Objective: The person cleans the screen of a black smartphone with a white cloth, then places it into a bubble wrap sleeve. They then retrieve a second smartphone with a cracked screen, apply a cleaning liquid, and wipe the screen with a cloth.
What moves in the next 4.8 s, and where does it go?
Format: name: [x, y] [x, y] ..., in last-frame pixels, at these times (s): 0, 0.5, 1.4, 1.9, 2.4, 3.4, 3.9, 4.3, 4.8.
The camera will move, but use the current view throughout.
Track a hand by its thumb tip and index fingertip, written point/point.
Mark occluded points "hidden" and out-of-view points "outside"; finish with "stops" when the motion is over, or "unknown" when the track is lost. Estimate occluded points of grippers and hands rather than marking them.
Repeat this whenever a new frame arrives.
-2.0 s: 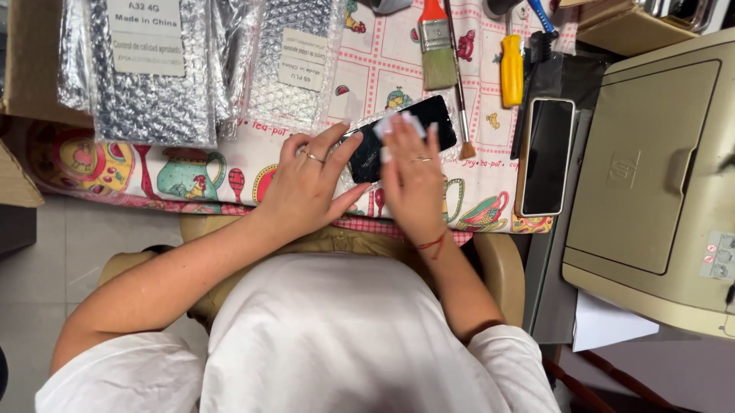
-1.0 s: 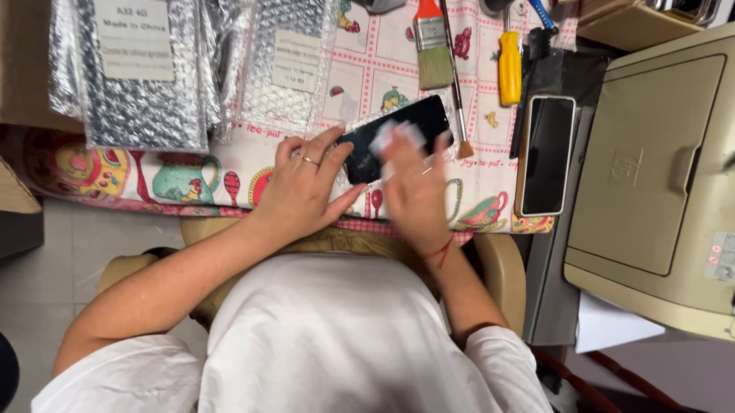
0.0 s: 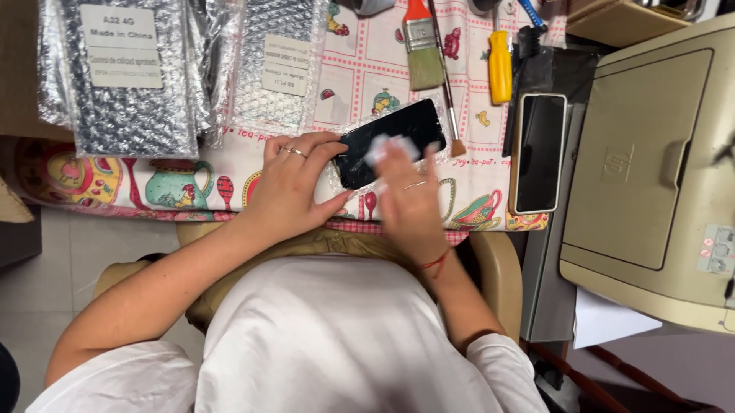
small white cloth: [389, 148] [416, 124] [364, 145] [359, 174] [422, 118] [360, 144] [360, 150] [423, 114] [366, 163]
right hand: [380, 186]/[371, 160] [413, 153]/[411, 128] [360, 179]/[352, 149] [362, 199]/[351, 175] [421, 143]/[417, 121] [349, 176]/[337, 154] [358, 179]/[348, 154] [422, 139]/[417, 115] [369, 192]/[355, 170]

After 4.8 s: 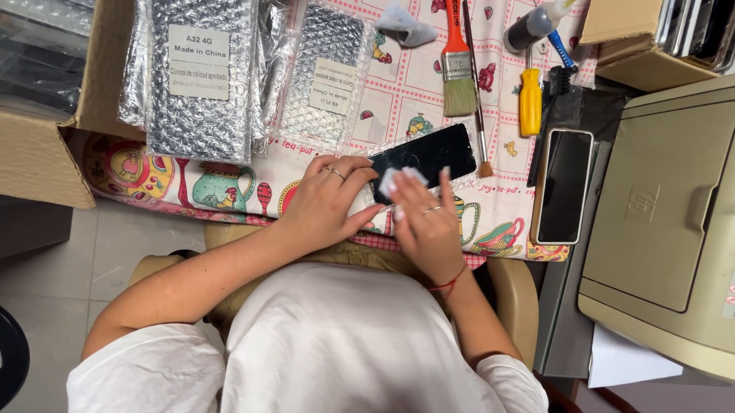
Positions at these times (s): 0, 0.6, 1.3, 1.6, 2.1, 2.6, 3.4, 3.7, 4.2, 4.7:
small white cloth: [400, 180] [399, 168] [395, 193] [455, 173] [454, 138] [446, 128] [395, 160] [459, 135] [395, 172] [456, 142]
thin brown paintbrush: [475, 86] [475, 86] [475, 86] [475, 86] [467, 60] [466, 48] stops
left hand: [381, 206]/[376, 175] [381, 205]/[379, 172] [379, 219]/[378, 168] [380, 217]/[377, 168] [389, 204]/[377, 168] stops
right hand: [400, 208]/[388, 186] [390, 198]/[383, 173] [390, 223]/[382, 197] [447, 198]/[444, 173] [448, 159]/[449, 138] [432, 151]/[435, 128] [384, 188]/[377, 162] [452, 159]/[452, 133] [377, 204]/[369, 180] [450, 166]/[448, 142]

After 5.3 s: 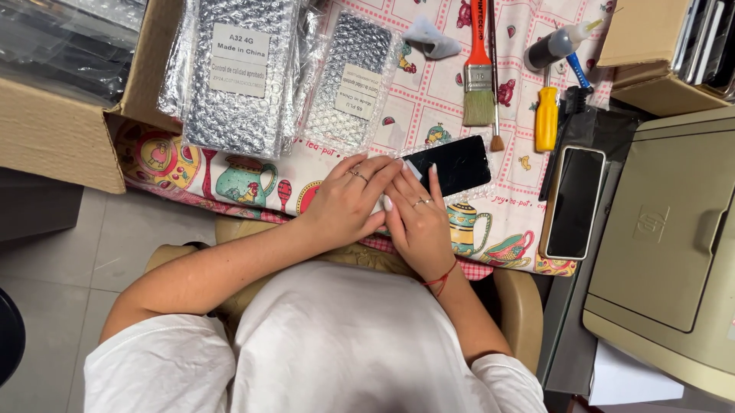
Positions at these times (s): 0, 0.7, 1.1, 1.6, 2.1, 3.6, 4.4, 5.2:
small white cloth: [409, 171] [463, 159] [405, 191] [480, 169] [412, 197] [467, 162] [424, 200] [421, 162]
left hand: [397, 206]/[400, 165] [405, 208]/[401, 165] [401, 217]/[403, 162] [408, 215]/[405, 160] [407, 221]/[409, 162] [406, 208]/[407, 164] stops
right hand: [387, 201]/[380, 179] [453, 184]/[452, 160] [401, 219]/[388, 197] [473, 189]/[473, 167] [408, 223]/[400, 200] [461, 185]/[458, 163] [413, 229]/[414, 207] [394, 200]/[404, 169]

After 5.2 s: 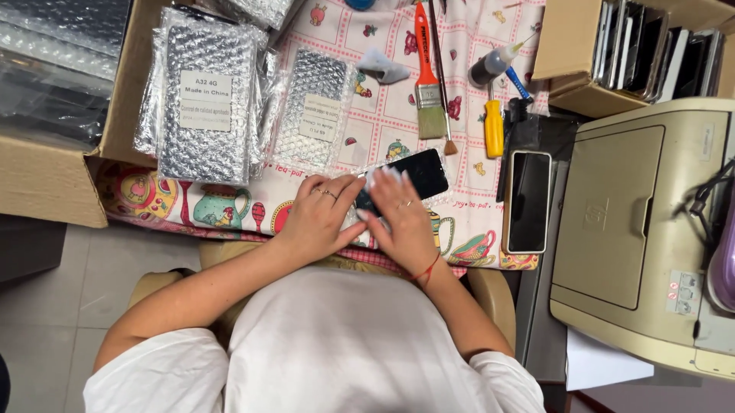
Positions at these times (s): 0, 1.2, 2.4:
small white cloth: [380, 177] [418, 96] [426, 95]
left hand: [370, 223]/[365, 181] [359, 212]/[369, 177] [360, 98]/[362, 65]
right hand: [361, 213]/[367, 184] [427, 115]/[414, 84] [455, 96]/[471, 57]

